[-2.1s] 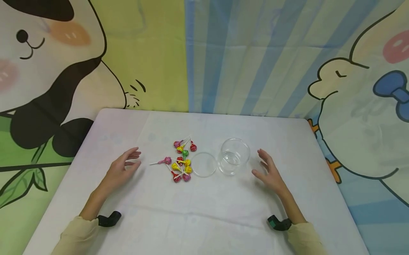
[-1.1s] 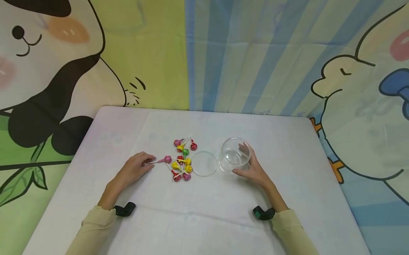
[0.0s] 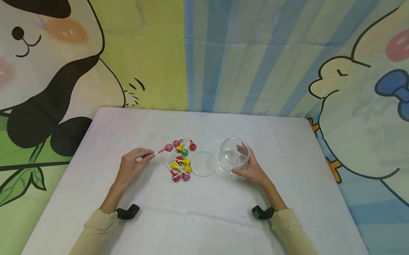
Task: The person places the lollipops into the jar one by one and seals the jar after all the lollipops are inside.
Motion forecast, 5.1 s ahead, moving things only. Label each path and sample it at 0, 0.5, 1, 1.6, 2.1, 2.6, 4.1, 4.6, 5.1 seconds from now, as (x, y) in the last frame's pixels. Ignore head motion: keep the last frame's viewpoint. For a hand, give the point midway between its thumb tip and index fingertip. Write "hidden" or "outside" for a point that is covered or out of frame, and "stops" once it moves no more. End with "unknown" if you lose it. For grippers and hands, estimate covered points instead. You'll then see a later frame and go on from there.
pink lollipop: (168, 147) (181, 141) (181, 148) (199, 146) (224, 149) (237, 154) hidden (231, 160) (231, 160)
left hand: (151, 156) (160, 148) (165, 145) (187, 137) (214, 138) (229, 148) (235, 155) (236, 151) (199, 161)

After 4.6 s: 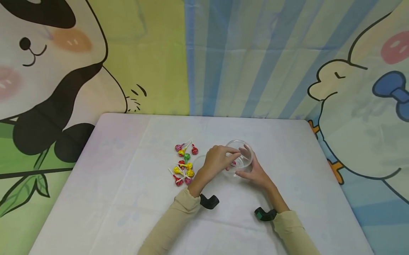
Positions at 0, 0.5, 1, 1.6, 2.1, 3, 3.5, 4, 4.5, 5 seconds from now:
red lollipop: (178, 181) (178, 181) (178, 181) (178, 181) (179, 181) (174, 164) (171, 162) (183, 156) (229, 157) (234, 158)
left hand: (238, 153) (202, 164) (161, 179) (168, 171) (165, 176) (156, 159) (158, 154) (169, 146) (218, 145) (231, 151)

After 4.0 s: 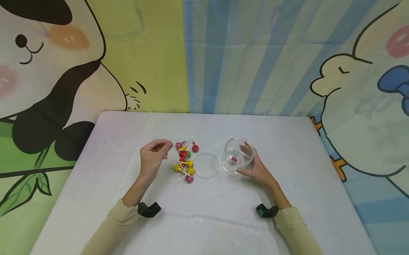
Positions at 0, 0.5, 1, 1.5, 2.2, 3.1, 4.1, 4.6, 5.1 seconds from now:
red lollipop: (183, 154) (229, 155) (235, 156) (238, 158) (235, 159) (230, 158) stops
yellow lollipop: (190, 164) (190, 164) (190, 164) (190, 164) (190, 164) (190, 164) (190, 164) (189, 163) (200, 158)
left hand: (169, 144) (219, 144) (232, 149) (237, 151) (237, 149) (179, 160) (175, 165) (176, 162) (186, 154)

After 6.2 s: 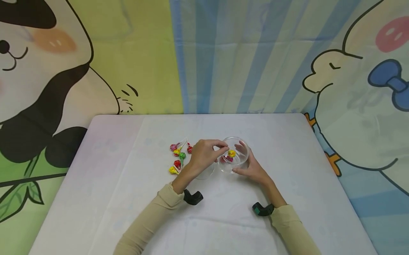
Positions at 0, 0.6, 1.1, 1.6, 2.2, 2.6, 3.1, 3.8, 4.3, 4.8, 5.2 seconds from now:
yellow lollipop: (232, 154) (233, 156) (232, 157) (231, 169) stops
yellow lollipop: (186, 173) (186, 173) (186, 173) (186, 173) (186, 173) (186, 173) (185, 173) (195, 163) (229, 152) (233, 156) (234, 156)
left hand: (227, 148) (230, 150) (231, 149) (209, 155) (171, 175) (175, 181) (172, 178) (179, 163) (219, 150) (231, 150) (232, 150)

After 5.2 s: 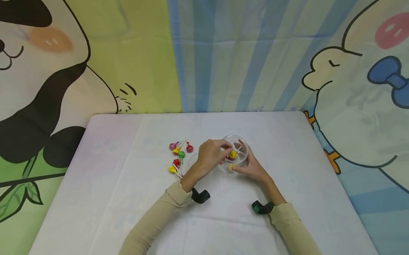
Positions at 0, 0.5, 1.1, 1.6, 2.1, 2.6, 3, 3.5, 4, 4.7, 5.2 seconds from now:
yellow lollipop: (233, 154) (232, 157) (224, 163) stops
pink lollipop: (173, 146) (173, 146) (173, 146) (173, 146) hidden hidden hidden (169, 148) (165, 153) (187, 143) (228, 151)
left hand: (231, 149) (232, 150) (233, 149) (206, 148) (192, 144) (183, 136) (184, 137) (163, 143) (151, 161) (174, 143) (219, 148)

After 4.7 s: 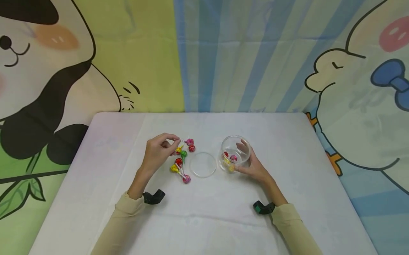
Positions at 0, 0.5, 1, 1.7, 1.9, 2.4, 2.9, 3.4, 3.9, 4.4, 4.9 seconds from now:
pink lollipop: (190, 142) (231, 151) (233, 156) (233, 158) (230, 157) (230, 157) (230, 157) (230, 157) (230, 157) (230, 157) hidden
pink lollipop: (186, 179) (186, 179) (186, 179) (186, 179) (186, 179) (186, 179) (186, 179) (190, 177) (187, 180) (204, 164) (226, 151)
left hand: (177, 143) (223, 148) (233, 153) (233, 153) (220, 146) (174, 162) (173, 164) (174, 173) (172, 176) (189, 163) (215, 146)

